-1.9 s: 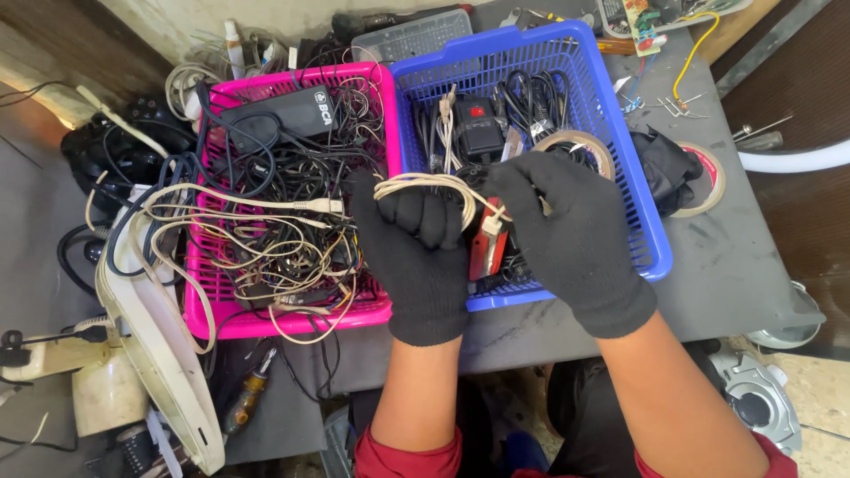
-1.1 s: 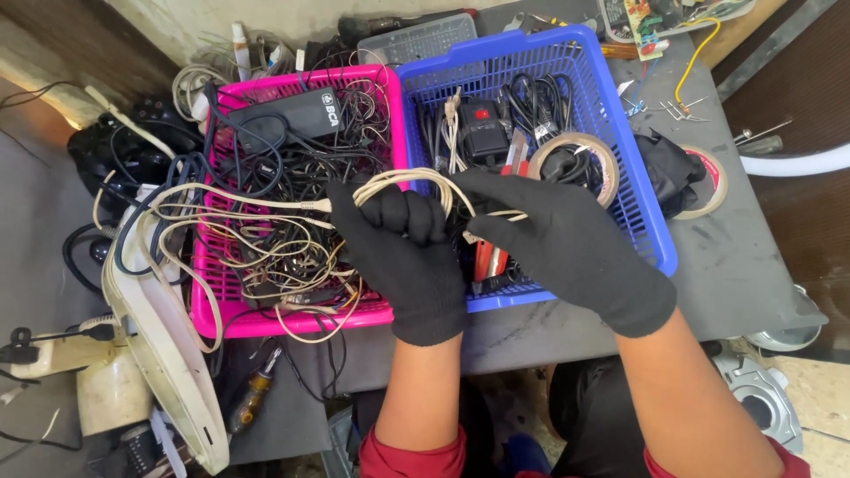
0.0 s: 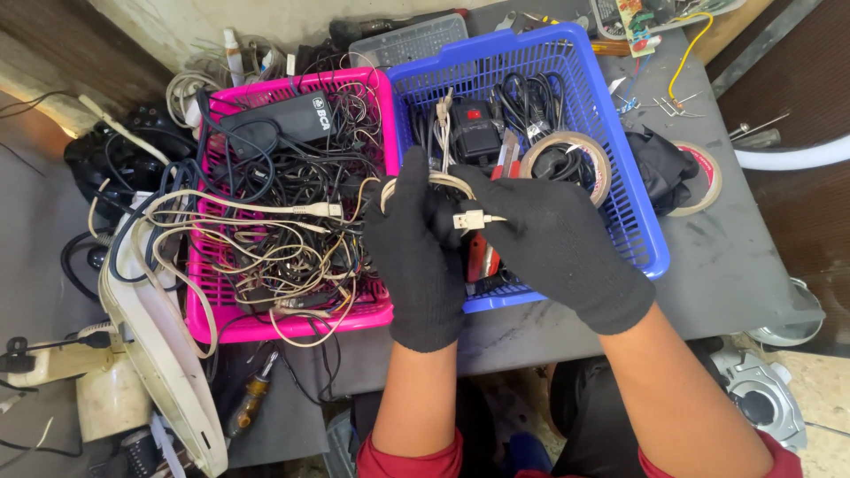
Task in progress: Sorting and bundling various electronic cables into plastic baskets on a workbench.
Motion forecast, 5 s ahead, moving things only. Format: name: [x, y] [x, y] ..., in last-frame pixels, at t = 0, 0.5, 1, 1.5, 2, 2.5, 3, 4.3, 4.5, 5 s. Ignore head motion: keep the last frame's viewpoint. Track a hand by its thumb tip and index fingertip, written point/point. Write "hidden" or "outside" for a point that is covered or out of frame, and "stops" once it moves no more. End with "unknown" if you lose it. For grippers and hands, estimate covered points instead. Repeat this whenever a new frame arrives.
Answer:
white USB cable: [445, 183] [446, 212] [419, 218] [449, 189] [468, 248] [466, 223] [459, 220] [412, 206] [404, 206] [400, 203]
left hand: [418, 159]/[415, 229] [447, 193]/[422, 157] [356, 163]/[379, 205] [383, 164]/[469, 204] [425, 160]/[451, 226] [440, 155]/[445, 230] [409, 152]/[421, 224] [356, 161]/[421, 230] [339, 176]/[388, 214] [336, 181]/[422, 231]
right hand: [497, 219]/[455, 170] [487, 212]/[481, 121] [514, 201]/[469, 236] [486, 205]/[437, 219] [470, 206]/[512, 214] [485, 184]/[492, 165] [479, 192]/[467, 183] [443, 234]/[457, 230] [433, 229]/[444, 200] [427, 245]/[418, 183]

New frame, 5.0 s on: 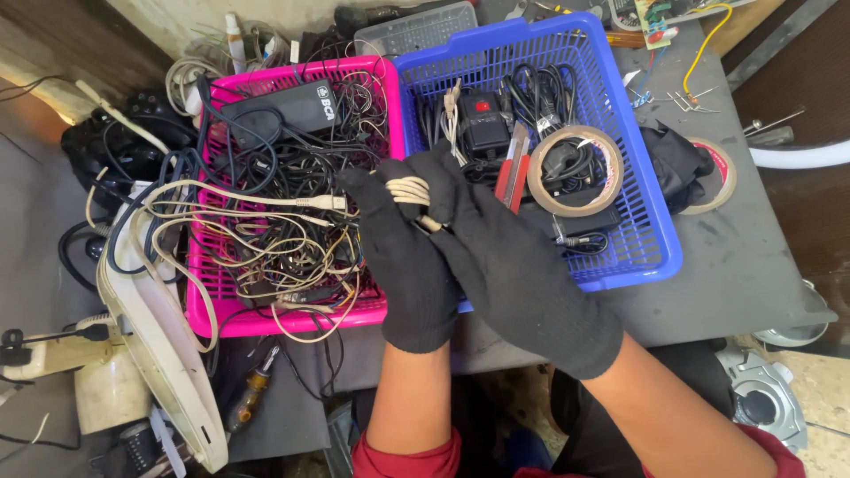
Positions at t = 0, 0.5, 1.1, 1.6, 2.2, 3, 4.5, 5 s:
white USB cable: [412, 195] [406, 197] [432, 204] [433, 203] [419, 200] [426, 197] [488, 225] [501, 239]
left hand: [348, 171]/[435, 224] [339, 193]/[438, 223] [361, 172]/[448, 134] [361, 174]/[452, 158] [350, 172]/[434, 145] [370, 174]/[442, 148] [488, 182]/[517, 192] [495, 189]/[482, 239]
right hand: [438, 239]/[429, 175] [434, 240]/[422, 170] [443, 228]/[461, 235] [444, 222]/[443, 224] [438, 248]/[422, 188] [439, 236]/[418, 173] [484, 258]/[498, 291] [485, 271]/[544, 309]

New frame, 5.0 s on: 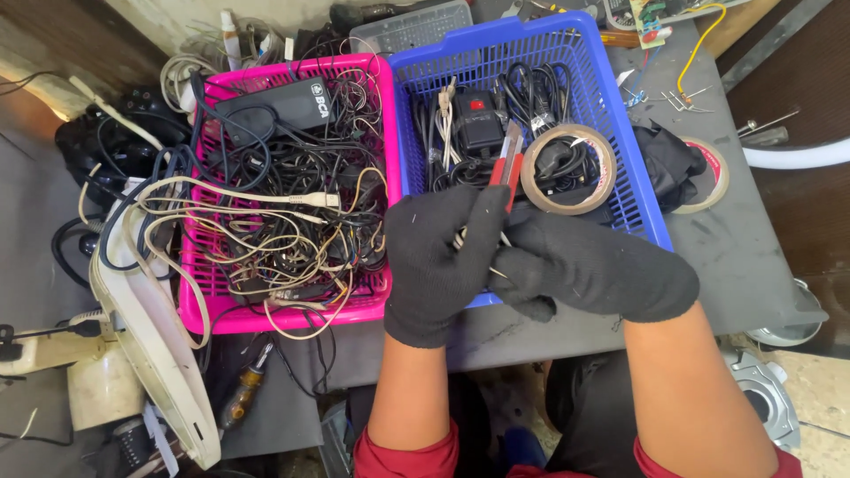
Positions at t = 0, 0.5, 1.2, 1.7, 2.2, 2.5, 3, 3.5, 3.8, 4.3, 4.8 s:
white USB cable: [499, 242] [484, 237] [468, 201] [487, 184] [472, 165] [471, 159] [475, 164] [477, 176] [492, 200] [507, 197] [517, 217]
black satin cloth: [668, 162] [668, 162] [668, 162] [668, 162] [668, 162] [668, 162] [672, 161] [606, 181] [592, 185] [674, 146] [583, 222]
left hand: [493, 191]/[481, 242] [453, 169]/[463, 212] [446, 158]/[465, 145] [466, 150]/[481, 150] [437, 154]/[443, 143] [441, 154]/[445, 143] [427, 158]/[443, 144] [451, 162]/[462, 164] [461, 166]/[465, 176] [476, 177]/[474, 161] [493, 198]/[524, 219]
right hand: [483, 274]/[542, 312] [520, 226]/[497, 194] [463, 229]/[467, 238] [485, 191]/[497, 207] [579, 142]/[553, 128] [642, 160]/[628, 149] [703, 154]/[676, 133] [638, 119]/[651, 156] [556, 228]/[585, 135] [670, 153]/[663, 120] [531, 210]/[556, 231]

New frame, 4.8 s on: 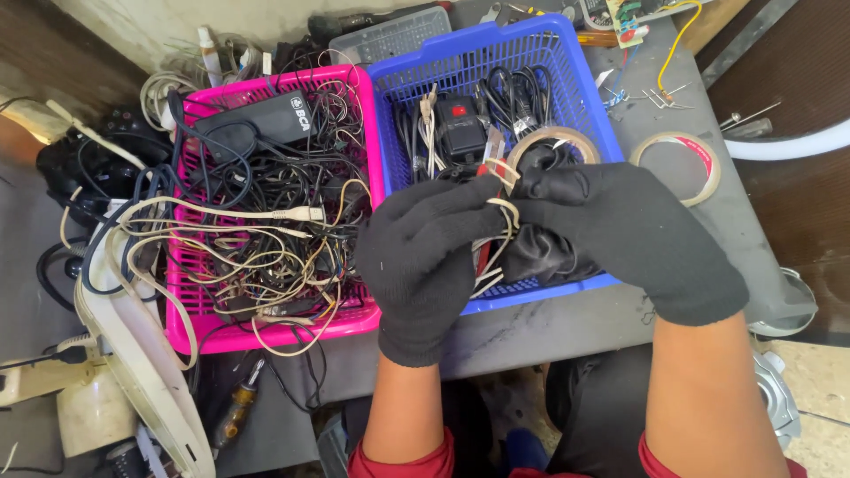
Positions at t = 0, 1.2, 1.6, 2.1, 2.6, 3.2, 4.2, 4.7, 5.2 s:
white USB cable: [499, 219] [497, 234] [476, 267] [479, 261] [481, 277] [490, 243] [499, 265] [485, 275] [438, 197]
black satin cloth: [547, 226] [628, 114] [452, 165] [469, 202] [455, 174] [529, 150] [535, 145] [472, 177] [481, 192]
left hand: [471, 202]/[503, 222] [429, 172]/[421, 152] [455, 188]/[459, 168] [353, 179]/[370, 157] [446, 186]/[456, 162] [349, 170]/[381, 183] [428, 160]/[460, 156] [438, 173]/[450, 198] [331, 175]/[359, 171]
right hand: [515, 212]/[541, 232] [692, 74]/[693, 62] [457, 183]/[455, 119] [466, 213]/[473, 205] [451, 204]/[443, 135] [550, 136]/[552, 104] [521, 156]/[520, 151] [457, 215]/[455, 185] [468, 220]/[489, 222]

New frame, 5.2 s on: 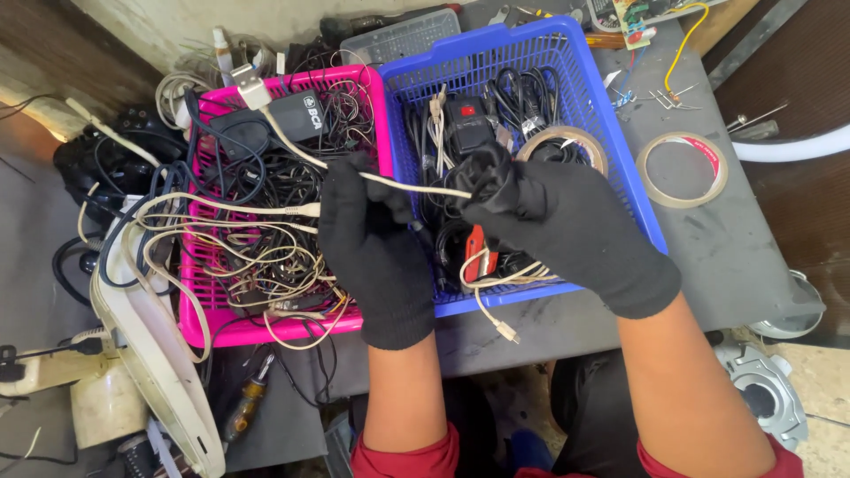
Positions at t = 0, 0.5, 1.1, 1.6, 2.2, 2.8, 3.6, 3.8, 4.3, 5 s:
white USB cable: [445, 193] [448, 182] [465, 186] [453, 180] [522, 191] [494, 182] [481, 214] [481, 213] [511, 202] [413, 196]
black satin cloth: [491, 182] [492, 178] [505, 168] [497, 178] [588, 117] [600, 126] [564, 141] [566, 137] [567, 132] [470, 194]
left hand: [340, 170]/[368, 166] [405, 160]/[441, 177] [449, 165]/[474, 177] [429, 161]/[452, 156] [525, 203]/[523, 188] [307, 185]/[335, 160] [462, 180]/[458, 181] [458, 178]/[451, 179] [492, 183]/[481, 162] [399, 180]/[382, 157]
right hand: [474, 216]/[495, 218] [471, 210]/[501, 214] [484, 204]/[504, 211] [473, 204]/[478, 212] [550, 148]/[596, 71] [596, 117]/[600, 72] [586, 95]/[572, 140] [580, 98]/[575, 131] [545, 116]/[557, 111] [449, 221]/[456, 228]

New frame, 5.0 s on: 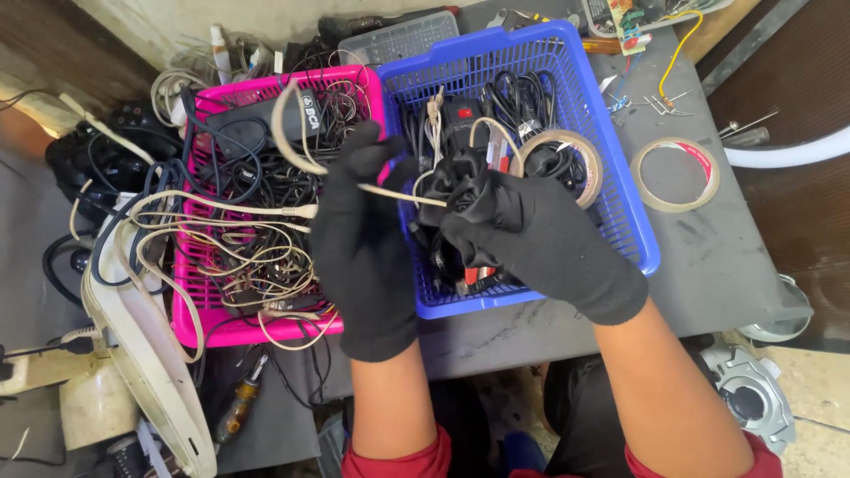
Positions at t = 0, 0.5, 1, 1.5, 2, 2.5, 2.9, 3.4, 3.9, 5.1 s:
white USB cable: [414, 198] [399, 168] [410, 181] [394, 180] [362, 192] [352, 195] [348, 216] [305, 223] [286, 185] [303, 203]
black satin cloth: [471, 197] [490, 183] [493, 174] [484, 186] [497, 183] [483, 181] [512, 186] [533, 161] [499, 180] [505, 174]
left hand: [401, 182]/[384, 159] [435, 167]/[470, 171] [351, 172]/[385, 153] [371, 174]/[399, 165] [460, 173]/[481, 156] [313, 188]/[356, 161] [448, 182]/[485, 153] [307, 194]/[359, 166] [367, 170]/[402, 159] [453, 160]/[485, 150]
right hand: [450, 224]/[457, 231] [467, 210]/[473, 209] [469, 204]/[477, 215] [475, 208]/[460, 200] [479, 195]/[489, 188] [474, 194]/[481, 177] [494, 194]/[502, 142] [535, 166]/[541, 120] [496, 188]/[497, 160] [499, 189]/[502, 143]

